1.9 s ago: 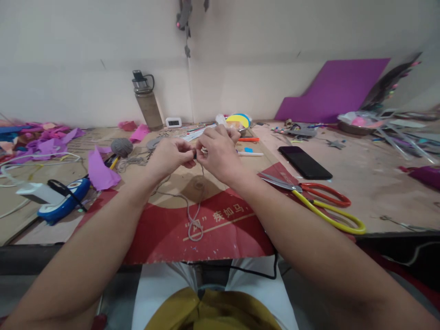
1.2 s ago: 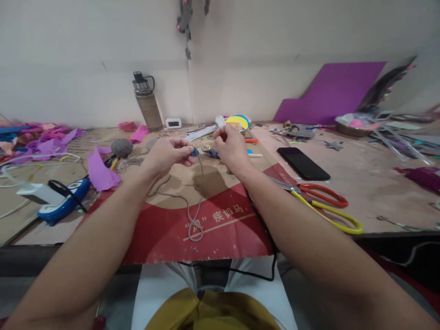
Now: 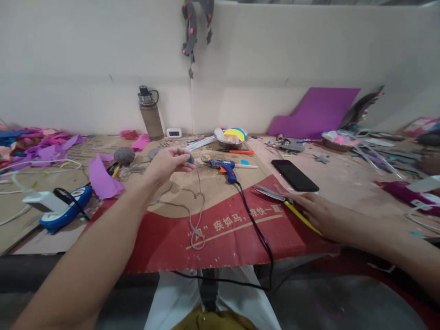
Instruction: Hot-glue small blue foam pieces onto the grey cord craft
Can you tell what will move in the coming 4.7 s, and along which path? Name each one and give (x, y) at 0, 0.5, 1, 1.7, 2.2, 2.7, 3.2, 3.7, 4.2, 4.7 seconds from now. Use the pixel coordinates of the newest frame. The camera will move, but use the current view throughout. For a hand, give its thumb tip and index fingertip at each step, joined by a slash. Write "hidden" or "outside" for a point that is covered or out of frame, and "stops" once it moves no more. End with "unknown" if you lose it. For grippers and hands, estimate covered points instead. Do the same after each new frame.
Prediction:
scissors with red and yellow handles: hidden (286, 180) (223, 171) (223, 172) (224, 173) (249, 174) (275, 195) stops

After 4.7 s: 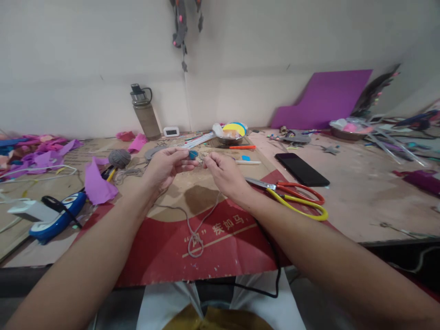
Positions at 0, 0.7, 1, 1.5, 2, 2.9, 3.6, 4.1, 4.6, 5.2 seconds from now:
grey cord craft with blue foam tip: (193, 155) (177, 146) (177, 146) (178, 148) (182, 149) (182, 150) (181, 150) (182, 150) (178, 149) (186, 148)
blue hot glue gun: (223, 167) (223, 167) (224, 158) (224, 133) (219, 139) (211, 150) (211, 150) (212, 150) (220, 157) (229, 165)
left hand: (190, 152)/(189, 154) (174, 144)/(174, 145) (173, 143)/(173, 145) (175, 145)/(174, 148) (179, 147)/(178, 151) (180, 148)/(178, 150) (180, 148)/(177, 150) (180, 148)/(177, 151) (174, 147)/(173, 149) (179, 150)/(182, 149)
right hand: (205, 158)/(206, 170) (226, 157)/(235, 166) unknown

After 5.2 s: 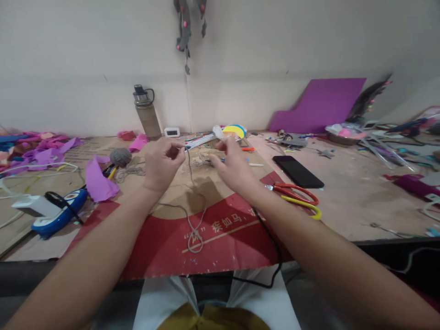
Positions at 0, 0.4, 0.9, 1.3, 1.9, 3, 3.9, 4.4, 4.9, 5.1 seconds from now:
grey cord craft with blue foam tip: (187, 148) (188, 151) (192, 152) (192, 153) (195, 155) (194, 159) (191, 155) (183, 148) (170, 144) (175, 146)
left hand: (181, 150)/(183, 149) (186, 149)/(186, 151) (189, 150)/(187, 152) (191, 151)/(189, 152) (193, 151)/(191, 152) (194, 156)/(193, 158) (190, 153)/(191, 154) (182, 146)/(181, 147) (168, 140)/(169, 143) (175, 144)/(175, 147)
right hand: (213, 155)/(218, 150) (191, 153)/(194, 152) (196, 149)/(198, 152) (198, 147)/(200, 152) (198, 147)/(198, 152) (198, 155)/(197, 156) (197, 156)/(199, 162) (192, 173)/(188, 179) (228, 162)/(240, 168) (226, 171)/(232, 172)

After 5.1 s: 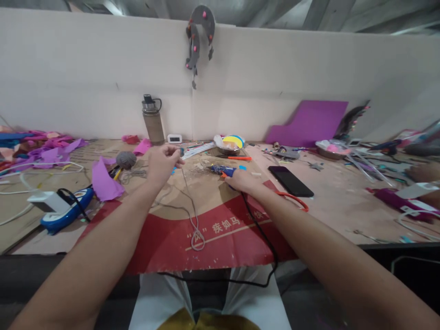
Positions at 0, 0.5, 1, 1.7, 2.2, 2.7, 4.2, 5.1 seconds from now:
grey cord craft with blue foam tip: (181, 152) (180, 155) (183, 157) (187, 157) (188, 157) (188, 157) (186, 156) (191, 157)
blue hot glue gun: (226, 171) (237, 129) (222, 149) (215, 153) (215, 154) (216, 154) (223, 150) (229, 171)
left hand: (182, 150)/(181, 152) (180, 152)/(180, 155) (183, 155)/(183, 158) (187, 155)/(186, 156) (187, 155)/(186, 156) (188, 155)/(186, 156) (186, 154)/(183, 155) (189, 155)/(190, 156)
right hand: (227, 177)/(231, 179) (231, 149)/(231, 142) (217, 161)/(213, 155) (212, 166)/(209, 153) (212, 166)/(211, 151) (213, 167)/(210, 152) (219, 160)/(217, 156) (191, 160)/(198, 155)

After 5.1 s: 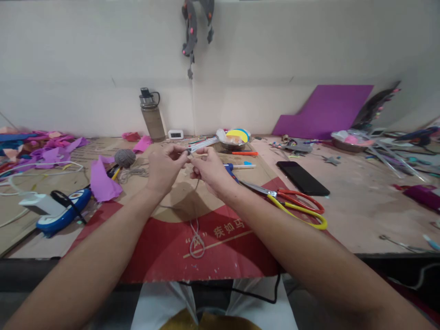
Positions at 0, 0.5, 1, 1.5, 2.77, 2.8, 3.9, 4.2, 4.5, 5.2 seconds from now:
grey cord craft with blue foam tip: (189, 153) (192, 153) (192, 154) (193, 155) (197, 161) (197, 161) (196, 159) (198, 160) (199, 161) (194, 156)
left hand: (186, 152)/(188, 152) (193, 151)/(193, 151) (193, 152)/(191, 153) (193, 153)/(191, 154) (200, 159)/(200, 159) (200, 160)/(200, 160) (198, 156)/(196, 159) (199, 157)/(197, 159) (199, 157)/(199, 159) (194, 153)/(192, 156)
right hand: (189, 157)/(197, 151) (198, 151)/(199, 159) (197, 150)/(199, 161) (198, 151)/(200, 158) (201, 157)/(201, 162) (201, 158)/(200, 162) (200, 158)/(203, 164) (201, 158)/(201, 157) (202, 160)/(202, 160) (198, 160)/(199, 168)

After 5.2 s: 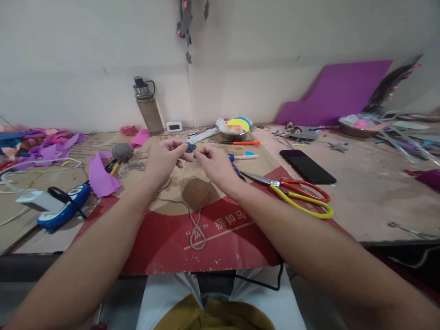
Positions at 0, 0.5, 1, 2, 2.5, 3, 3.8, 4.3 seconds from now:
grey cord craft with blue foam tip: (191, 148) (170, 137) (152, 124) (176, 137) (179, 138) stops
blue hot glue gun: (232, 161) (232, 161) (232, 161) (215, 137) stops
left hand: (191, 144)/(190, 147) (167, 135)/(168, 136) (149, 123)/(150, 125) (173, 136)/(172, 139) (178, 136)/(177, 142) (177, 136)/(176, 140) (179, 138)/(179, 144) (176, 136)/(176, 141)
right hand: (196, 152)/(197, 160) (183, 173)/(179, 178) (221, 159)/(223, 165) (211, 155)/(208, 142) (210, 158)/(207, 146) (210, 158)/(206, 148) (211, 161)/(206, 150) (214, 159)/(208, 150)

